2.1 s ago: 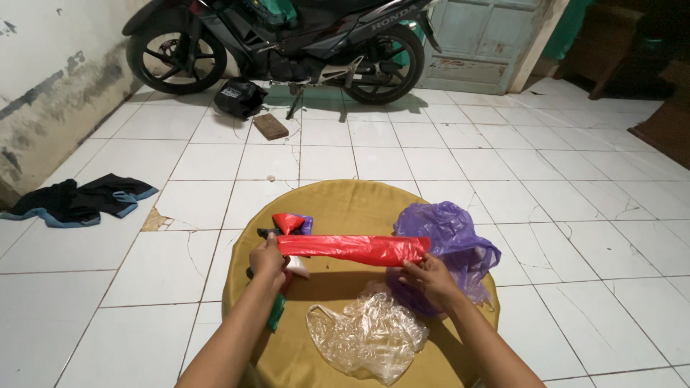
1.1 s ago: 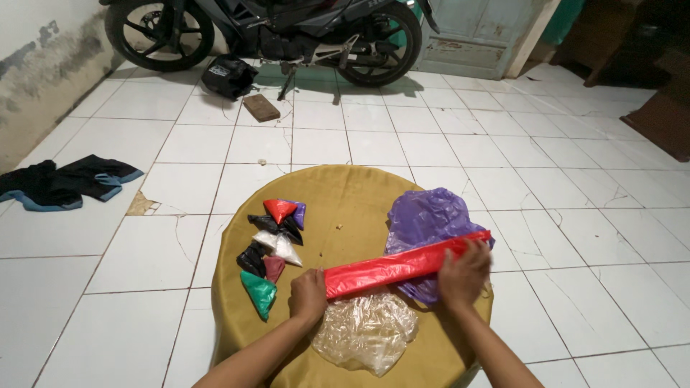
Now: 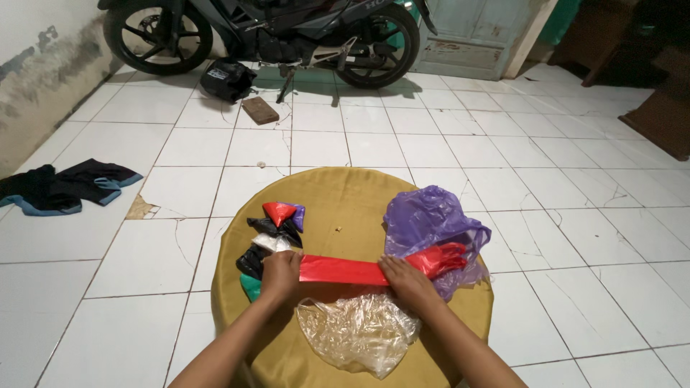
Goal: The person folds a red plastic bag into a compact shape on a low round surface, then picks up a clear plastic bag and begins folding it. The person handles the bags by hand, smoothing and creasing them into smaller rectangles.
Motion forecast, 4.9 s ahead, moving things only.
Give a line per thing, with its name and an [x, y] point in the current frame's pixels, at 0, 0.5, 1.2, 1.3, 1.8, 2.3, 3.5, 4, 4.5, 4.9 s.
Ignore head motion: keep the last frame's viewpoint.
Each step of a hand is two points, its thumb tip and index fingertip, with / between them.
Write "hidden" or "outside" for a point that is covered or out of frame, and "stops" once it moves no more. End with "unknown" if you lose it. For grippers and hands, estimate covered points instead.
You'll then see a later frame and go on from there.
red plastic bag: [369, 273] [351, 258] [340, 244] [341, 250] [346, 258] [348, 241] [354, 263] [379, 267] [374, 263] [368, 266]
left hand: [302, 250]/[295, 263] [281, 231]/[277, 233] [279, 182]/[283, 183] [275, 176]/[280, 179] [276, 177]/[281, 178] [319, 189]/[325, 174] [314, 179]/[336, 178] [365, 188]/[382, 195] [339, 168]/[347, 189] [337, 170]/[344, 193]
right hand: [390, 287]/[382, 260] [405, 282]/[398, 253] [361, 248]/[354, 252] [370, 245]/[356, 246] [368, 264]/[366, 267] [367, 252]/[364, 252] [375, 273]/[374, 260] [374, 181]/[365, 188] [369, 173]/[357, 182] [361, 181]/[353, 173]

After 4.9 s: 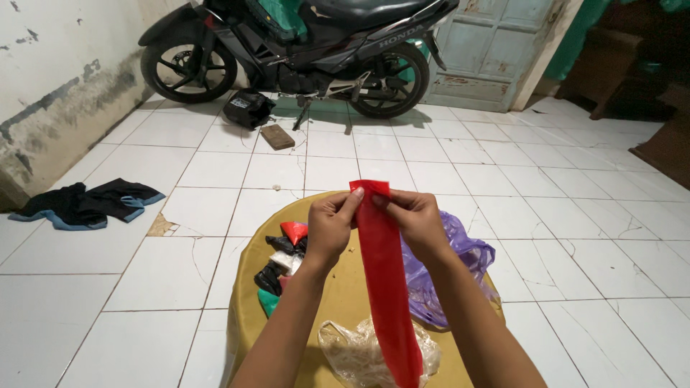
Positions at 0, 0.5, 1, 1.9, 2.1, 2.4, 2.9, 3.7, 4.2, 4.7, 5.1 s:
red plastic bag: [386, 280] [384, 284] [385, 285] [382, 274] [378, 276] [384, 273] [381, 286] [377, 286] [389, 273] [393, 273] [379, 265]
left hand: [359, 190]/[364, 211] [347, 189]/[365, 198] [357, 189]/[367, 203] [372, 199]/[376, 199] [373, 200]/[377, 198] [375, 203]/[379, 211] [368, 205]/[378, 200] [382, 215]/[379, 190] [390, 223]/[395, 214] [383, 209]/[381, 214] [377, 210]/[364, 175]
right hand: [380, 201]/[373, 193] [380, 215]/[364, 197] [380, 217]/[364, 200] [387, 199]/[381, 198] [389, 204]/[384, 199] [391, 204]/[385, 195] [405, 216]/[394, 207] [410, 208]/[402, 196] [417, 196]/[412, 191] [399, 220]/[412, 199] [390, 226]/[397, 221]

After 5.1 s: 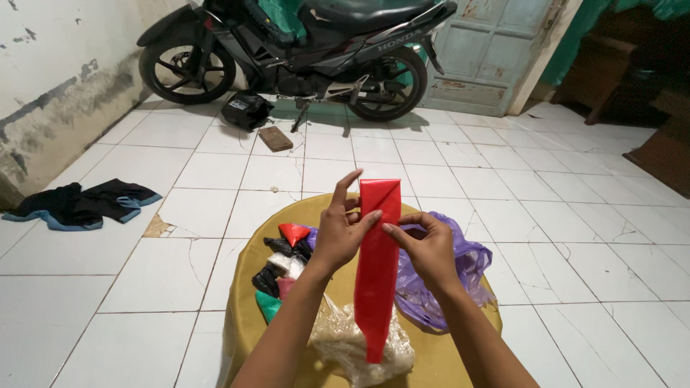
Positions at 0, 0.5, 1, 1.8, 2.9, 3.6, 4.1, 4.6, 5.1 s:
red plastic bag: [376, 267] [372, 275] [377, 278] [380, 275] [384, 276] [388, 276] [386, 270] [386, 278] [395, 271]
left hand: [375, 213]/[362, 178] [372, 210]/[376, 201] [388, 223]/[382, 210] [402, 237]/[403, 215] [394, 222]/[396, 221] [396, 225]/[397, 222] [393, 224]/[392, 215] [391, 223]/[391, 222] [388, 216]/[392, 214]
right hand: [388, 228]/[394, 224] [392, 228]/[391, 235] [401, 207]/[399, 202] [417, 199]/[413, 199] [415, 217]/[412, 209] [425, 208]/[416, 197] [426, 201]/[412, 208] [409, 226]/[403, 215] [417, 222]/[407, 211]

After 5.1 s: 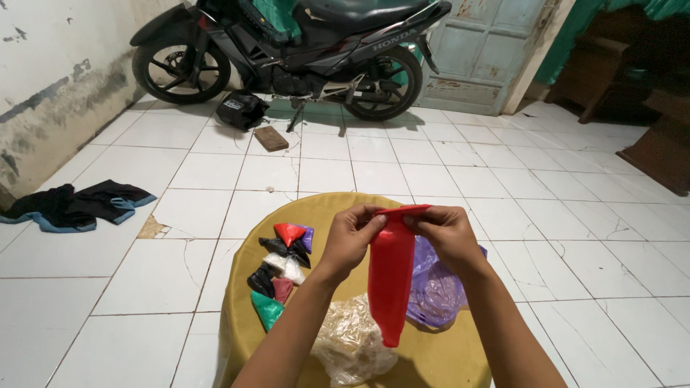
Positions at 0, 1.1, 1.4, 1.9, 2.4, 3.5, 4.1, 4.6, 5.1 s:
red plastic bag: [391, 272] [375, 282] [377, 277] [373, 273] [379, 277] [370, 267] [370, 272] [363, 259] [355, 263]
left hand: [384, 216]/[388, 214] [382, 214]/[385, 216] [373, 216]/[383, 222] [371, 220]/[381, 222] [378, 231]/[385, 226] [362, 208]/[365, 219] [350, 200]/[348, 212] [342, 200]/[342, 214] [334, 197]/[336, 211]
right hand: [413, 222]/[403, 210] [391, 219]/[382, 216] [396, 223]/[390, 214] [398, 226]/[387, 218] [398, 229]/[385, 220] [379, 242]/[379, 247] [362, 252]/[367, 243] [364, 273]/[364, 264] [366, 256]/[367, 241]

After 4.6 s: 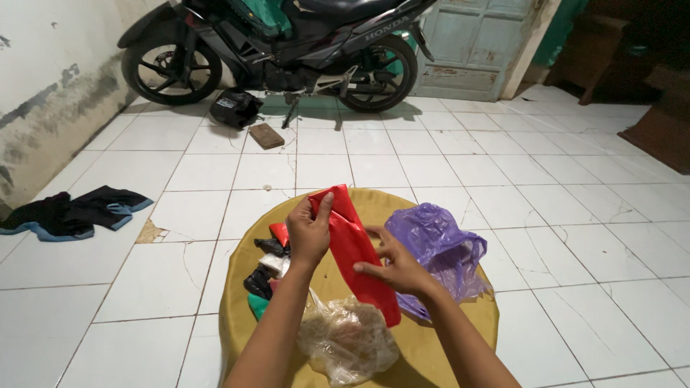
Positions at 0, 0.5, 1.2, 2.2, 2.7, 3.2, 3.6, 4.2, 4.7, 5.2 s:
red plastic bag: [354, 253] [346, 258] [373, 278] [367, 265] [380, 278] [367, 262] [370, 271] [369, 279] [368, 279] [377, 283]
left hand: [329, 195]/[331, 209] [321, 193]/[324, 207] [368, 217]/[373, 218] [349, 203]/[361, 214] [355, 208]/[361, 215] [353, 209]/[362, 208] [359, 217]/[363, 206] [374, 227]/[378, 227] [370, 231]/[372, 230] [363, 227]/[375, 230]
right hand: [355, 268]/[356, 258] [357, 250]/[358, 235] [379, 235]/[372, 227] [381, 239]/[374, 221] [384, 229]/[377, 220] [380, 240]/[368, 221] [383, 235]/[378, 224] [385, 229]/[379, 229] [385, 236]/[378, 228] [392, 239]/[382, 225]

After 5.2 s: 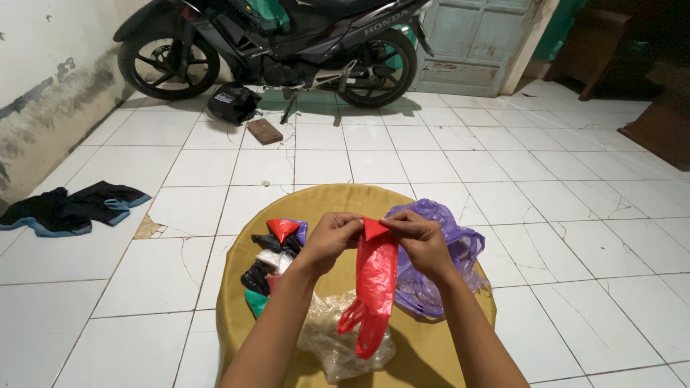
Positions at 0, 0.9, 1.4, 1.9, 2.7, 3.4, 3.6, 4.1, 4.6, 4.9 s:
red plastic bag: [375, 278] [382, 264] [379, 259] [379, 260] [379, 250] [377, 252] [375, 251] [376, 256] [381, 244] [379, 250]
left hand: [362, 222]/[373, 225] [371, 224]/[375, 217] [368, 222]/[371, 220] [382, 243]/[387, 236] [384, 238]/[378, 229] [382, 228]/[378, 218] [379, 227]/[376, 226] [373, 230]/[383, 222] [379, 230]/[383, 225] [380, 228]/[378, 218]
right hand: [391, 234]/[381, 220] [384, 228]/[390, 201] [383, 232]/[391, 208] [394, 222]/[392, 216] [396, 223]/[396, 214] [398, 222]/[393, 217] [397, 224]/[393, 219] [410, 230]/[402, 219] [410, 215]/[402, 196] [395, 227]/[388, 219]

